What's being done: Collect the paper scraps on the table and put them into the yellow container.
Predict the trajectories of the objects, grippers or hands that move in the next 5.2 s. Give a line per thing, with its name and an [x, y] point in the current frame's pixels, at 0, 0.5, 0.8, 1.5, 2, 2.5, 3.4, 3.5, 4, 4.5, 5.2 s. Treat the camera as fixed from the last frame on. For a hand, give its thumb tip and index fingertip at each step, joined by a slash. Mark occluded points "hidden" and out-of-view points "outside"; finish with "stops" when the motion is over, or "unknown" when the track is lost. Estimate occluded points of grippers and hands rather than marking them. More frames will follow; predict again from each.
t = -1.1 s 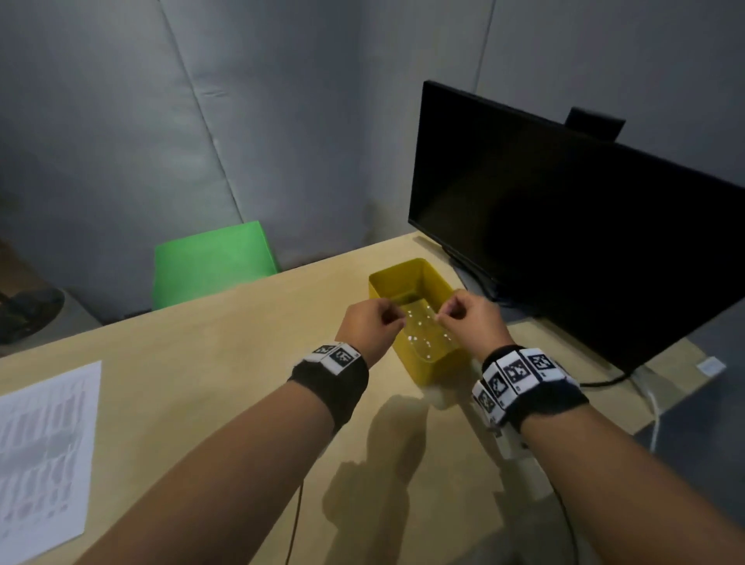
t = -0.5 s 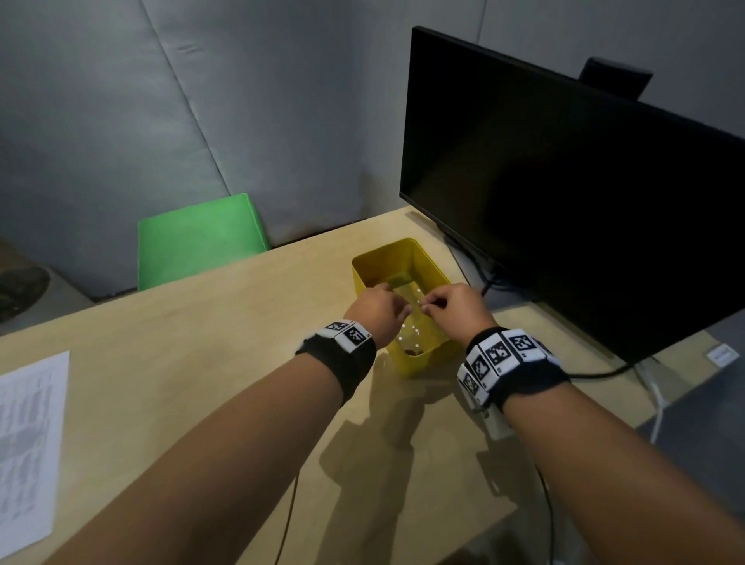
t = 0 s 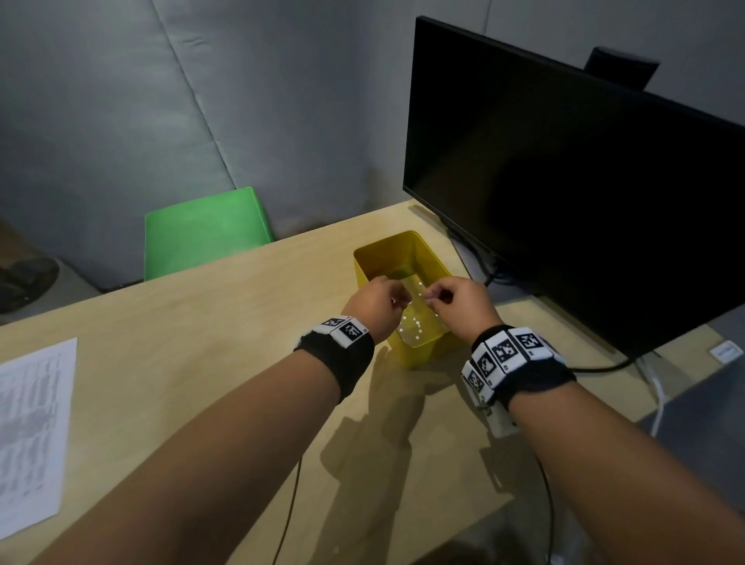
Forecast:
tiny white paper scrap: hidden hidden hidden hidden hidden hidden [247, 485] [252, 480] [318, 393] [408, 290] hidden
tiny white paper scrap: hidden hidden hidden hidden hidden hidden [315, 481] [317, 475] [336, 381] [427, 296] hidden
left hand: [403, 300]/[411, 300] [305, 411]/[307, 407] [259, 534]/[261, 471] outside/[254, 501] [256, 525]/[262, 519] [247, 502]/[251, 498] [248, 482]/[245, 484] [249, 477]/[250, 479] [316, 393]/[318, 394] [408, 289]/[408, 290] [357, 332]/[360, 324]
right hand: [430, 300]/[423, 297] [331, 458]/[333, 446] [317, 561]/[324, 515] [316, 542]/[319, 522] [312, 509]/[319, 504] [321, 484]/[321, 486] [318, 481]/[315, 479] [320, 476]/[316, 477] [337, 382]/[337, 377] [429, 297]/[429, 295] [367, 347]/[362, 344]

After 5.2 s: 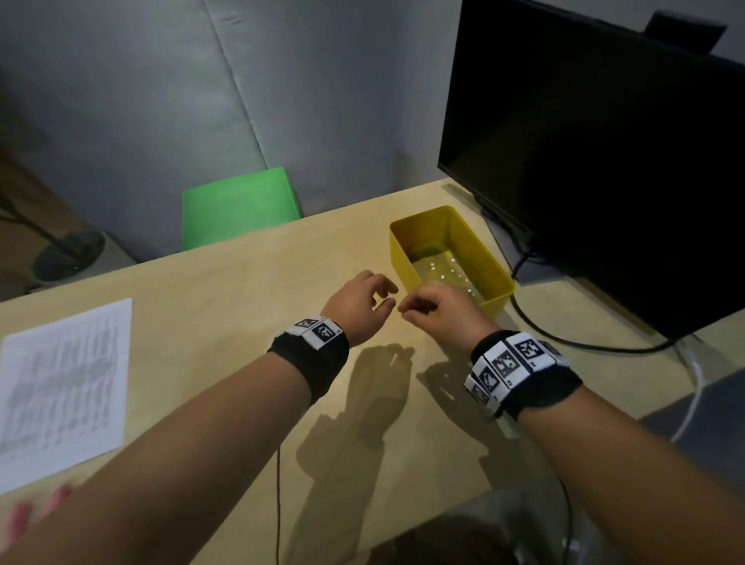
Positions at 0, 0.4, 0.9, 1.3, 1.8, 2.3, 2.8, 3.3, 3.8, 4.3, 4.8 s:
tiny white paper scrap: outside outside outside outside outside hidden hidden hidden [261, 466] [334, 354] [450, 254]
tiny white paper scrap: hidden hidden hidden hidden [329, 463] [332, 470] [331, 473] [333, 473] [314, 488] [360, 353] [458, 271]
left hand: [394, 298]/[397, 292] [310, 427]/[316, 413] [258, 470]/[261, 456] [237, 466]/[251, 454] [289, 477]/[302, 467] [288, 556]/[310, 552] [291, 541]/[312, 527] [317, 487]/[322, 479] [286, 429]/[289, 434] [352, 327]/[354, 333] [446, 257]/[441, 259]
right hand: [404, 312]/[399, 309] [325, 468]/[322, 466] [278, 558]/[279, 543] [292, 527]/[294, 522] [332, 459]/[329, 462] [335, 467]/[333, 468] [334, 471]/[332, 471] [335, 471]/[334, 471] [315, 489]/[311, 479] [363, 356]/[358, 350] [460, 273]/[458, 274]

